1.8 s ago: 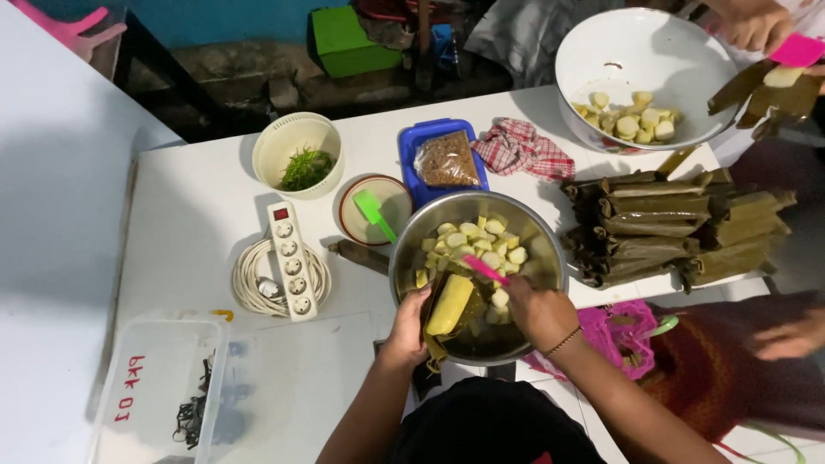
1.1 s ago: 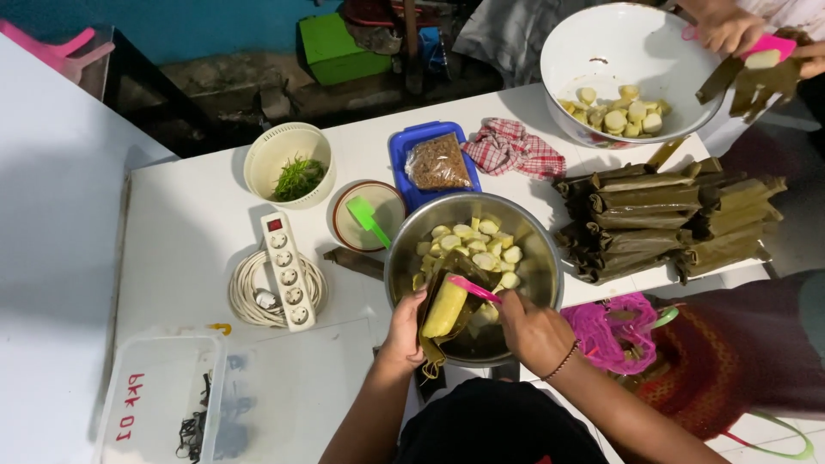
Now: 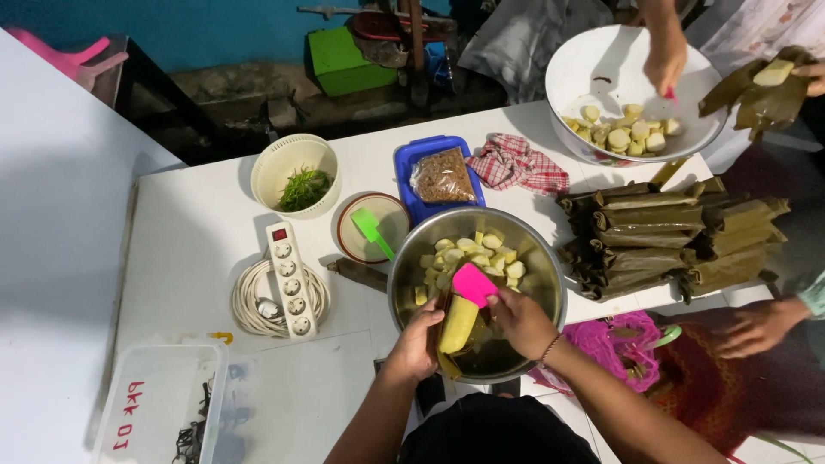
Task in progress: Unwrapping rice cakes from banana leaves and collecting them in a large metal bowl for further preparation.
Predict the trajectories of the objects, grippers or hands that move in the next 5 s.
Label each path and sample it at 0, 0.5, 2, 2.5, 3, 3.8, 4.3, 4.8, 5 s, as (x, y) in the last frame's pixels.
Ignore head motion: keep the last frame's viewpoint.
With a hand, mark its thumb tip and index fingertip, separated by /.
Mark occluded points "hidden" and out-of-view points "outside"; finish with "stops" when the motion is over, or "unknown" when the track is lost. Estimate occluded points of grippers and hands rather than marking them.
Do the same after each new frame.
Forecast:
pink plastic spatula: (477, 287) (473, 293) (495, 264) (477, 291) (470, 296) (483, 272) (468, 292) (468, 288) (477, 275)
rice cake in banana leaf: (458, 324) (455, 315) (449, 305) (450, 305) stops
left hand: (448, 307)/(460, 283) (434, 302)/(458, 302) (430, 287)/(443, 287) (432, 289)/(450, 284) (443, 289)/(451, 282) (450, 295)/(457, 288) (449, 279)/(451, 282) (445, 285)/(449, 293) (440, 283)/(446, 291)
right hand: (489, 304)/(489, 309) (500, 317)/(500, 303) (505, 278)/(497, 288) (494, 312)/(504, 305) (494, 324)/(500, 319) (490, 291)/(496, 297) (491, 321)/(496, 312) (486, 316)/(494, 310) (492, 290)/(490, 309)

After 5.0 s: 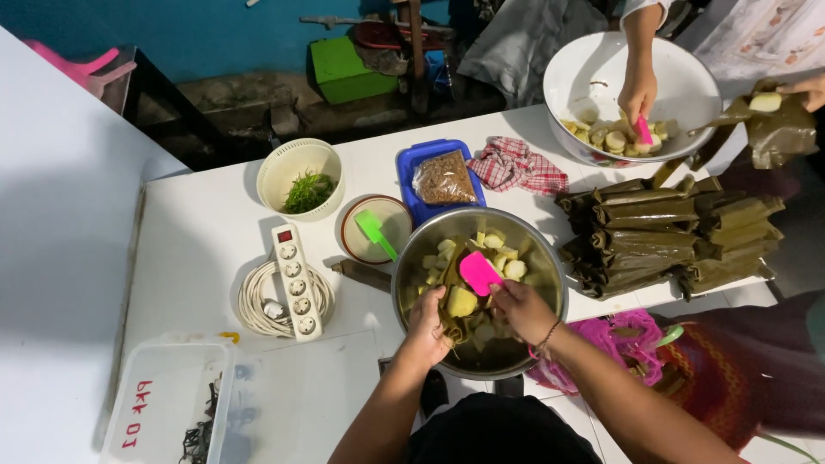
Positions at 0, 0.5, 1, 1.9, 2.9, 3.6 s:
pink plastic spatula: (481, 275) (470, 291) (469, 287) (476, 277) (467, 281) (486, 299)
left hand: (445, 282)/(451, 289) (441, 282)/(451, 288) (449, 274)/(459, 283) (445, 270)/(468, 279) (449, 276)/(457, 272) (454, 295)/(465, 277)
right hand: (496, 289)/(494, 308) (492, 317)/(497, 305) (492, 319)/(495, 307) (496, 299)/(505, 291) (491, 308)/(494, 299) (499, 321)/(508, 317)

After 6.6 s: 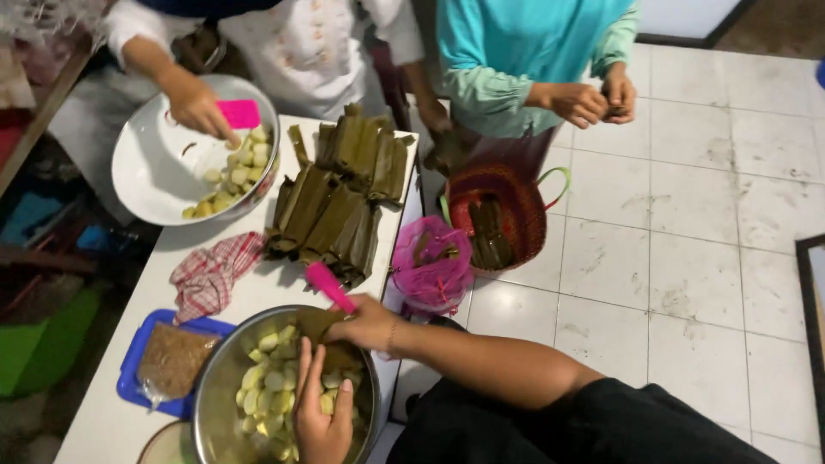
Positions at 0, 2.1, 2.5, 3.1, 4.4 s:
pink plastic spatula: (331, 287) (440, 257) (440, 262) (441, 273) (203, 435)
rice cake in banana leaf: (330, 338) (427, 263) hidden hidden hidden
long rice cake in banana leaf: hidden hidden hidden (272, 203) outside
right hand: (331, 332)/(329, 318) (447, 272)/(440, 262) (438, 278)/(445, 273) (435, 301)/(434, 286) (227, 446)/(232, 435)

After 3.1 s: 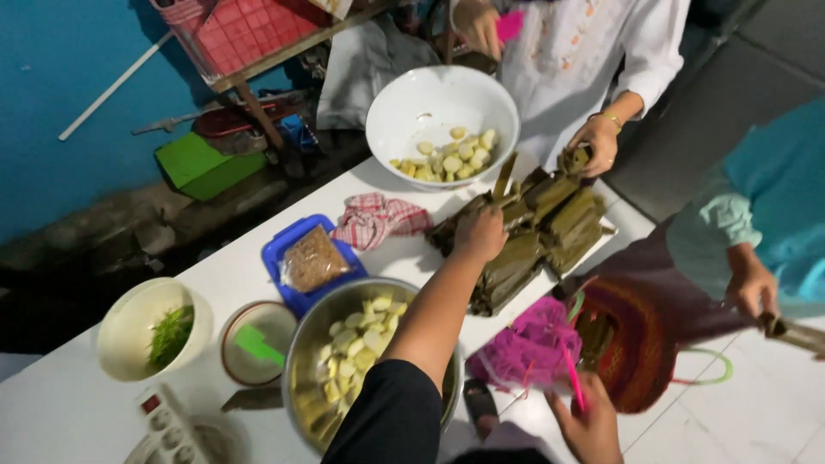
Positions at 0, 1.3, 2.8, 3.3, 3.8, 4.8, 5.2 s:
pink plastic spatula: (574, 376) (333, 354) hidden hidden hidden (409, 314) (518, 313)
long rice cake in banana leaf: (474, 213) (324, 402) hidden hidden hidden (327, 367) (341, 349)
left hand: (506, 235)/(494, 225) (343, 412)/(324, 394) unknown
right hand: (550, 395)/(558, 381) (341, 376)/(349, 371) unknown

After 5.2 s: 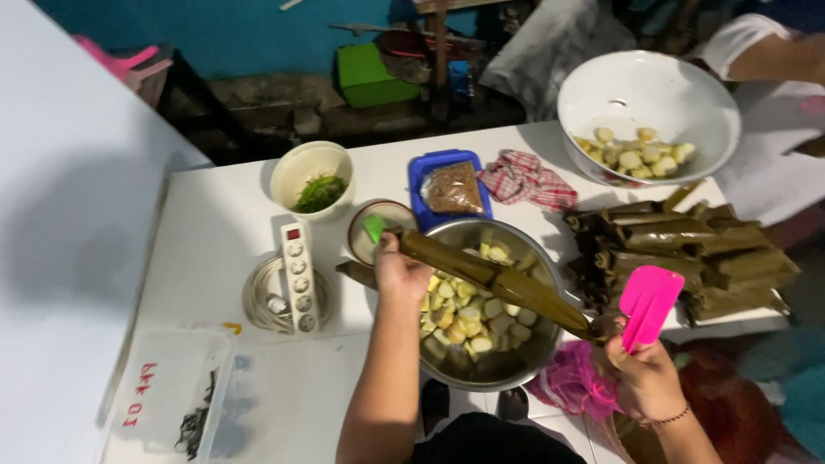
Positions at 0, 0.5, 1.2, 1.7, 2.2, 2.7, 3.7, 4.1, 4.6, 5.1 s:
pink plastic spatula: (647, 309) (778, 376) (702, 372) (693, 365) (653, 347) (507, 282) (531, 294) (515, 308) (585, 291) (512, 272)
long rice cake in banana leaf: (458, 262) (420, 266) (450, 290) (451, 293) (455, 296) (468, 281) (464, 272) (466, 269) (471, 281) (479, 293)
torn banana leaf piece: (554, 309) (710, 382) (646, 377) (635, 361) hidden hidden hidden hidden hidden hidden
left hand: (388, 229)/(402, 225) (370, 226)/(373, 236) (405, 247)/(410, 250) (404, 255)/(409, 257) (433, 264)/(425, 256) (440, 246)/(444, 248) (450, 252)/(454, 252) (453, 252)/(458, 246) (428, 248)/(460, 243) (454, 249)/(463, 254)
right hand: (607, 346)/(621, 347) (736, 395)/(741, 408) (667, 367)/(671, 368) (665, 357)/(657, 364) (609, 346)/(610, 339) (469, 307)/(484, 273) (498, 329)/(501, 303) (493, 319)/(499, 319) (542, 301)/(537, 308) (477, 302)/(507, 270)

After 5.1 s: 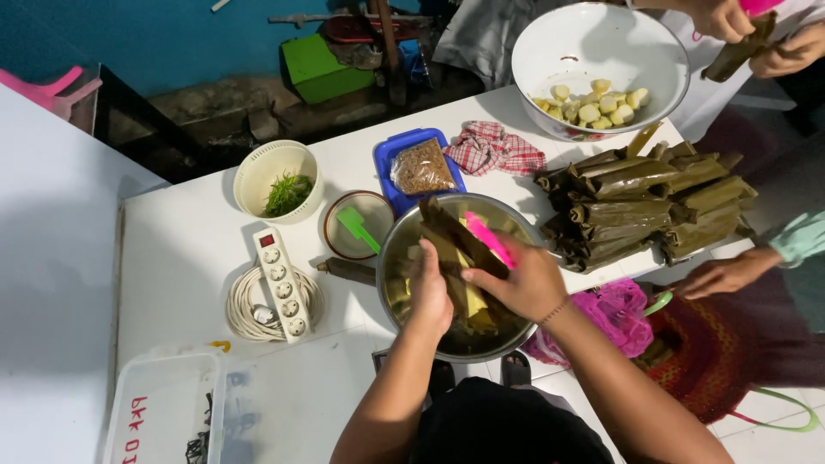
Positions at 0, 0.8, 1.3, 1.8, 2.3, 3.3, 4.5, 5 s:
pink plastic spatula: (490, 241) (463, 241) (476, 231) (554, 203) (779, 246) (674, 313) (559, 255) (612, 179)
long rice cake in banana leaf: (462, 268) (466, 297) (465, 301) (444, 300) (414, 287) (467, 264) (448, 273) (475, 296)
banana leaf wrapper: hidden (495, 298) (493, 300) (495, 272) (681, 267) (620, 303) hidden hidden
left hand: (429, 228)/(439, 233) (439, 242)/(439, 249) (441, 241)/(443, 252) (420, 257)/(462, 256) (383, 255)/(425, 242) (443, 249)/(473, 234) (417, 238)/(450, 234) (457, 250)/(491, 249)
right hand: (460, 277)/(485, 240) (480, 253)/(472, 242) (473, 258)/(476, 253) (510, 225)/(521, 236) (710, 256)/(711, 263) (640, 317)/(640, 314) (525, 296)/(521, 286) (569, 213)/(566, 210)

